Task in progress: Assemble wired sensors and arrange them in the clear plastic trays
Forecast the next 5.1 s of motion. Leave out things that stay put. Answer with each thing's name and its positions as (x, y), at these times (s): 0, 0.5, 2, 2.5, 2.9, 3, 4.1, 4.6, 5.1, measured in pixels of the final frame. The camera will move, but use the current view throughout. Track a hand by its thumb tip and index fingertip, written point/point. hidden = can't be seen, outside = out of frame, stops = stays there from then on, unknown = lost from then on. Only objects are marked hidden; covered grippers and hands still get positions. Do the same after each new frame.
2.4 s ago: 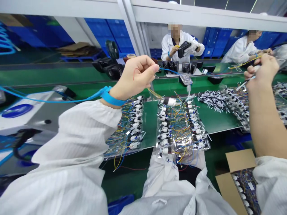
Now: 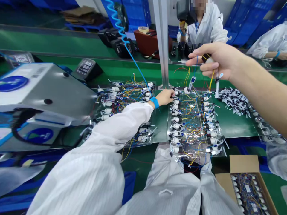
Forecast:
white and black wired sensor: (187, 91) (180, 90) hidden (176, 92) (176, 91) (180, 88) (176, 94) stops
white and black wired sensor: (209, 60) (189, 75) (177, 84) (198, 87) (243, 69) (258, 64) (254, 116) (259, 134) (248, 177)
right hand: (193, 56)/(192, 56) (179, 69)/(181, 64) (167, 75)/(169, 74) (191, 79)/(190, 77) (242, 50)/(238, 64) (264, 33)/(251, 51) (259, 120)/(260, 106) (246, 135)/(243, 124) (249, 171)/(241, 166)

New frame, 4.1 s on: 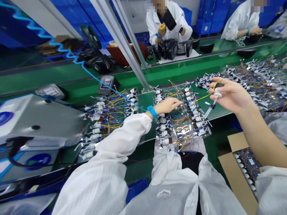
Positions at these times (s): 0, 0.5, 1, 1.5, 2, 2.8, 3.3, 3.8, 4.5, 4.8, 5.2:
white and black wired sensor: (218, 90) (220, 103) (216, 140) (235, 160) (242, 160) (216, 142) (211, 144) (214, 143) (200, 141) (191, 155) (185, 76)
left hand: (183, 103)/(181, 107) (155, 93)/(145, 106) (130, 139)/(136, 132) (208, 155)/(208, 161) (224, 166)/(218, 160) (199, 150)/(195, 145) (198, 150)/(194, 146) (199, 153)/(197, 149) (191, 145)/(189, 140) (205, 137)/(199, 124) (186, 74)/(185, 77)
right hand: (216, 91)/(216, 79) (215, 108)/(213, 100) (226, 138)/(221, 137) (237, 170)/(238, 165) (238, 172)/(241, 163) (203, 149)/(207, 139) (200, 148)/(204, 141) (198, 150)/(201, 148) (201, 175)/(193, 156) (207, 144)/(194, 119) (228, 59)/(216, 72)

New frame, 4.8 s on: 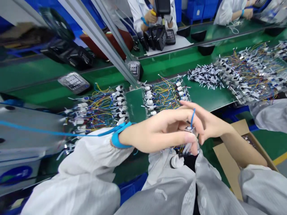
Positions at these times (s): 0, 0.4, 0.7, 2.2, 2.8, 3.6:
white and black wired sensor: (177, 161) (174, 69) (178, 73) (178, 76) (177, 79) (177, 80)
left hand: (191, 143)/(185, 127) (176, 67)/(175, 71) (179, 79)/(180, 77) (178, 90)/(180, 86) (174, 88)/(175, 83) (144, 117)/(150, 111)
right hand: (197, 145)/(183, 118) (219, 47)/(206, 63) (227, 34)/(201, 53) (169, 58)/(174, 41) (180, 71)/(176, 70) (175, 74)/(173, 74)

